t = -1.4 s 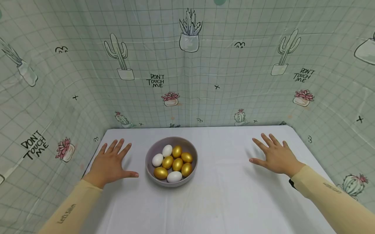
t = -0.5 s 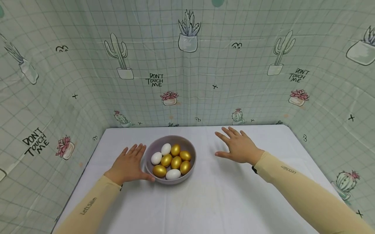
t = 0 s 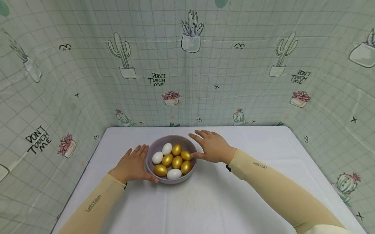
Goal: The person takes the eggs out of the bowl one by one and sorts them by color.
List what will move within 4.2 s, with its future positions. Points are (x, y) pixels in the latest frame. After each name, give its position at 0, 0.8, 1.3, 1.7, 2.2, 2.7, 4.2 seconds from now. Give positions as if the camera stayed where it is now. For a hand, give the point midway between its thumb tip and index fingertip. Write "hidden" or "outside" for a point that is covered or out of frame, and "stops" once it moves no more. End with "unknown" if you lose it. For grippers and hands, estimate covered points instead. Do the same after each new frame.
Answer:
golden egg: (168, 160) (168, 160) (167, 160) (166, 161) (166, 161) (166, 161) (178, 139)
right hand: (192, 144) (173, 154) (167, 161) (166, 161) (167, 162) (167, 162) (178, 141)

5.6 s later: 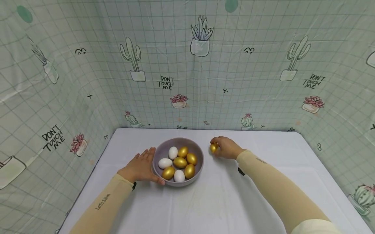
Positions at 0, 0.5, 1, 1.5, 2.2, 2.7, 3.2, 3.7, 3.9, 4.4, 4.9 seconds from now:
right hand: (214, 148) (214, 148) (213, 149) (216, 147) (210, 139) (192, 144) (180, 155) (178, 161) (177, 162) stops

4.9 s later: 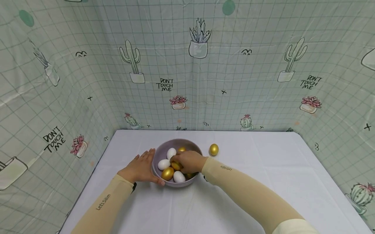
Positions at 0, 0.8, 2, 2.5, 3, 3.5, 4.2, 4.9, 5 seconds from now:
golden egg: (177, 165) (177, 164) (183, 151) (197, 140) (212, 135) (222, 137) (226, 146) stops
right hand: (177, 166) (177, 165) (184, 152) (197, 141) (212, 136) (222, 138) (226, 144) stops

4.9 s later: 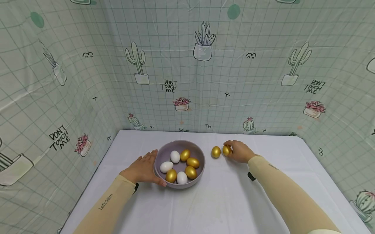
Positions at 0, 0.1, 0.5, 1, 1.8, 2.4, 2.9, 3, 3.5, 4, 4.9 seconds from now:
right hand: (227, 149) (227, 149) (227, 149) (228, 149) (231, 142) (212, 137) (189, 149) (186, 152) (175, 166) (171, 173) (171, 174)

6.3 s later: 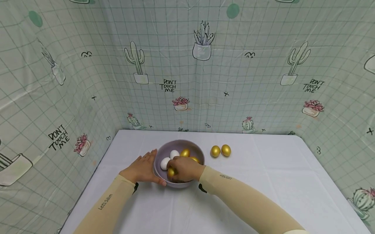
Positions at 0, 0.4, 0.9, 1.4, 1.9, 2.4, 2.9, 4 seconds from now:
golden egg: (172, 172) (172, 170) (175, 163) (181, 157) (191, 151) (201, 147) (207, 144) (226, 142)
right hand: (172, 172) (172, 170) (174, 163) (180, 157) (190, 151) (200, 147) (206, 145) (225, 144)

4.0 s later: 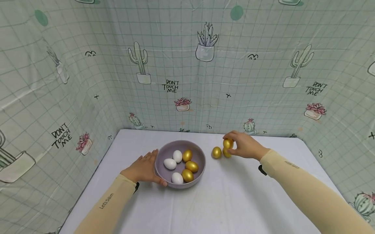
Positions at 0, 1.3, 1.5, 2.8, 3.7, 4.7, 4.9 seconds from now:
golden egg: (228, 144) (240, 149) stops
right hand: (227, 145) (238, 149) (238, 149) (237, 151) (238, 144) (196, 144) (191, 147)

